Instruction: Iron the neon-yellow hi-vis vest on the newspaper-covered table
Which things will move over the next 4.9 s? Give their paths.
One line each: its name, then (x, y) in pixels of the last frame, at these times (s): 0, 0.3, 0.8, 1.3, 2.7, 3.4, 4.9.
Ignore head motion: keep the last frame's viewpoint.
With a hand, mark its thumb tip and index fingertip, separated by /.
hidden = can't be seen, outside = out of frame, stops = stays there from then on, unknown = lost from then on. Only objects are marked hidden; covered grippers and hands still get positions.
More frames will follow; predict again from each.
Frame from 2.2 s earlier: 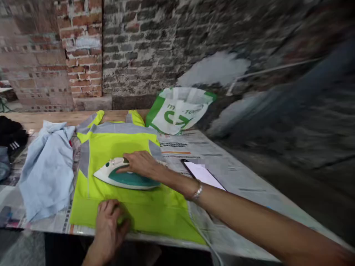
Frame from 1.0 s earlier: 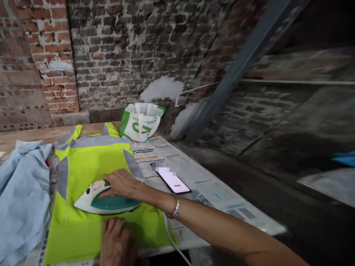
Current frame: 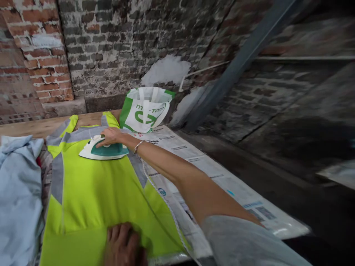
white and teal iron: (105, 149) (112, 188) (106, 167) (103, 154) (95, 159) (110, 185) (111, 182)
left hand: (135, 247)/(141, 239) (136, 253)/(142, 245) (142, 253)/(142, 249) (144, 252)/(142, 246) (138, 254)/(141, 243) (134, 250)/(141, 241) (138, 255)/(142, 247)
right hand: (95, 148)/(104, 142) (103, 187)/(111, 176) (93, 162)/(103, 154) (93, 150)/(103, 144) (84, 156)/(94, 149) (97, 181)/(108, 169) (98, 177)/(108, 167)

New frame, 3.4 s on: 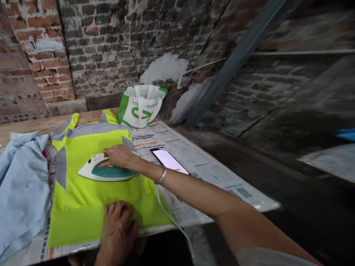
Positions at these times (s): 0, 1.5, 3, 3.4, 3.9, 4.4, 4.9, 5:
white and teal iron: (108, 170) (109, 169) (100, 162) (95, 141) (100, 177) (109, 173) (105, 137) (105, 136)
left hand: (128, 221)/(134, 213) (132, 224)/(134, 217) (135, 226)/(135, 220) (138, 225)/(135, 216) (134, 226)/(134, 219) (131, 224)/(135, 218) (134, 223)/(136, 213) (133, 222)/(137, 213)
right hand: (97, 166)/(106, 158) (98, 164)/(107, 157) (88, 158)/(98, 151) (85, 136)/(93, 131) (90, 175)/(100, 166) (99, 170)/(107, 162) (96, 134)/(103, 128) (96, 135)/(104, 129)

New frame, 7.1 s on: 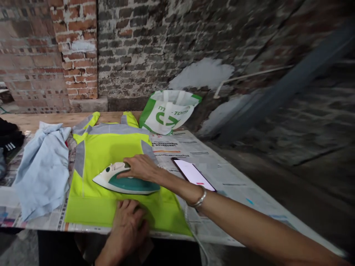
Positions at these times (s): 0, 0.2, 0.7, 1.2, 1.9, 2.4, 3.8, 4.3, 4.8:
white and teal iron: (126, 181) (123, 172) (117, 136) (120, 160) (112, 152) (111, 142) (124, 134) (128, 169) (124, 161)
left hand: (144, 222)/(146, 217) (144, 222)/(146, 217) (150, 222)/(147, 215) (145, 222)/(146, 218) (146, 223)/(147, 218) (146, 222)/(147, 216) (143, 216)/(148, 209) (143, 221)/(146, 216) (144, 221)/(148, 215)
right hand: (116, 176)/(126, 168) (113, 165)/(123, 159) (108, 131)/(117, 127) (111, 156)/(121, 151) (101, 145)/(111, 141) (103, 138)/(110, 134) (117, 130)/(124, 126) (119, 165)/(130, 159) (116, 156)/(125, 151)

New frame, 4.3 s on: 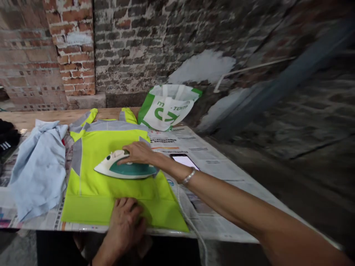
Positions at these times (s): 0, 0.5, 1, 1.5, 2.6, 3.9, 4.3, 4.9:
white and teal iron: (125, 167) (121, 159) (119, 133) (121, 170) (110, 143) (119, 136) (124, 170) (119, 143)
left hand: (140, 219)/(143, 214) (141, 219)/(145, 213) (145, 220)/(145, 214) (94, 176)/(92, 169) (97, 189)/(82, 162) stops
right hand: (116, 163)/(127, 157) (113, 154)/(123, 149) (110, 128)/(119, 124) (112, 166)/(121, 160) (101, 140)/(109, 135) (111, 131)/(119, 126) (116, 166)/(126, 160) (110, 138)/(119, 134)

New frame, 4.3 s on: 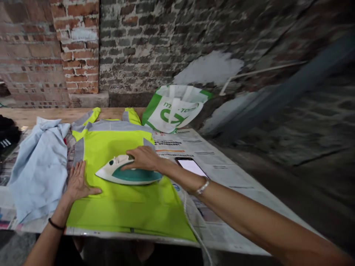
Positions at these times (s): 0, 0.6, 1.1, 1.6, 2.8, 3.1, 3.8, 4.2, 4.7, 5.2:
white and teal iron: (129, 172) (122, 144) (123, 139) (125, 180) (120, 164) (124, 177) (123, 131) (126, 156) (126, 170) (122, 132)
right hand: (120, 168)/(130, 162) (114, 138)/(123, 134) (115, 134)/(123, 131) (115, 174)/(123, 169) (111, 161)/(120, 154) (115, 171)/(125, 164) (115, 127)/(123, 122) (118, 151)/(128, 147) (116, 164)/(126, 159) (113, 128)/(123, 124)

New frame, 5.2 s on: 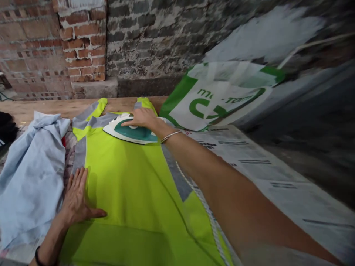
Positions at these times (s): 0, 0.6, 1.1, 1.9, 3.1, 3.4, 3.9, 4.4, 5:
white and teal iron: (131, 131) (140, 206) (131, 149) (124, 178) (134, 134) (123, 157) (121, 161) (121, 160) (119, 154)
left hand: (101, 212)/(85, 170) (100, 211)/(85, 170) (100, 211)/(85, 170) (98, 205)/(82, 167) outside/(162, 248) (161, 259)/(169, 251) stops
right hand: (120, 125)/(132, 120) (128, 199)/(138, 188) (119, 140)/(132, 136) (112, 173)/(125, 162) (120, 127)/(133, 122) (112, 148)/(125, 142) (108, 152)/(123, 145) (108, 152)/(123, 146) (109, 144)/(122, 139)

